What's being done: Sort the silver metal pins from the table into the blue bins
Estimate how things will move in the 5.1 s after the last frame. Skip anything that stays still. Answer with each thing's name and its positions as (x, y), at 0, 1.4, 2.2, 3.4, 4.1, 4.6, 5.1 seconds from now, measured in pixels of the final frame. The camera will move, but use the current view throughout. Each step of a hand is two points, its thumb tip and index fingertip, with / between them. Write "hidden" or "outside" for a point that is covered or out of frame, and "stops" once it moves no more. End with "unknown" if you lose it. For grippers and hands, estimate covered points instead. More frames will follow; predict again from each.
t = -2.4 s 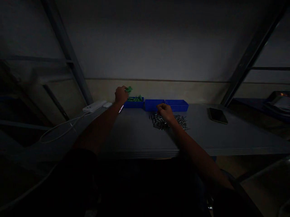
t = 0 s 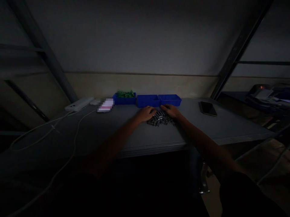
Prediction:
left hand: (155, 111)/(155, 110) (141, 109)/(141, 112) unknown
right hand: (160, 106)/(161, 108) (149, 111)/(147, 106) (152, 103)/(153, 103) (157, 100)/(158, 101) (152, 97)/(150, 103) (148, 104)/(147, 100) (148, 101)/(148, 106)

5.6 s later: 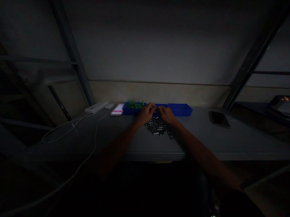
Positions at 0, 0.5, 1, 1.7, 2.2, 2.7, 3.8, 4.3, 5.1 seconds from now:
silver metal pin: (157, 108) (155, 108) (169, 106) hidden hidden hidden hidden hidden hidden
silver metal pin: hidden hidden hidden (145, 117) (153, 112) (155, 112) (154, 110) stops
left hand: (155, 109)/(156, 108) (153, 106)/(154, 110) (141, 122)/(144, 120) (145, 118)/(144, 117) (152, 114)/(151, 112) (154, 113)/(153, 113) (152, 111)/(153, 110) (152, 110)/(152, 112) (152, 111)/(153, 110)
right hand: (158, 107)/(158, 113) (156, 110)/(156, 108) (167, 107)/(167, 106) (168, 109)/(168, 108) (156, 111)/(156, 114) (155, 112)/(156, 114) (154, 110)/(154, 114) stops

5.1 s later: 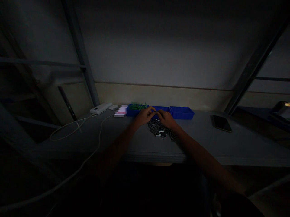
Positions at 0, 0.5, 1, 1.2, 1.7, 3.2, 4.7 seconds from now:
left hand: (155, 113)/(156, 112) (154, 113)/(154, 115) (155, 114)/(155, 117) (155, 114)/(155, 117) (156, 113)/(155, 116) (156, 114)/(156, 112) (152, 116)/(154, 118)
right hand: (156, 113)/(156, 115) (157, 113)/(157, 115) (158, 113)/(156, 114) (158, 113)/(157, 115) (159, 112)/(157, 115) (158, 111)/(158, 116) (169, 113)/(172, 110)

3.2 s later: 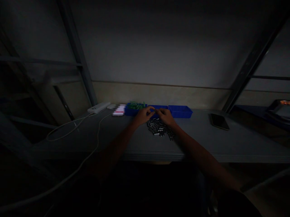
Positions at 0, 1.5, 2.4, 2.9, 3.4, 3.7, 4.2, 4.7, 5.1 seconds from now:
left hand: (154, 112)/(155, 111) (150, 115)/(152, 117) (153, 114)/(154, 111) (152, 110)/(154, 110) (155, 113)/(156, 114) (154, 113)/(154, 116) (153, 113)/(156, 115) (153, 113)/(155, 116) (153, 113)/(153, 118)
right hand: (157, 109)/(156, 115) (167, 112)/(170, 109) (160, 113)/(159, 109) (157, 113)/(156, 111) (157, 112)/(158, 116) (156, 114)/(156, 116) stops

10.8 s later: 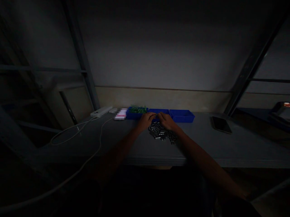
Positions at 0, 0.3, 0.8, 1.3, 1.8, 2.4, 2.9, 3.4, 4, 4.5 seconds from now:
silver metal pin: (157, 115) (157, 115) (157, 115) (157, 115) (159, 113) (157, 115) (157, 115) (166, 112) hidden hidden
left hand: (155, 116)/(157, 115) (155, 117)/(158, 116) (155, 116)/(157, 117) (155, 117)/(157, 116) (156, 116)/(158, 113) (156, 115)/(157, 113) (156, 116)/(157, 115) (152, 117)/(155, 113) (153, 125)/(153, 125) (153, 120)/(153, 121)
right hand: (157, 114)/(157, 119) (157, 114)/(156, 119) (158, 114)/(157, 118) (157, 116)/(158, 117) (161, 113)/(159, 116) (158, 115)/(158, 120) (158, 116)/(158, 120) (164, 112)/(165, 114) (166, 115)/(167, 114) (156, 120)/(156, 116)

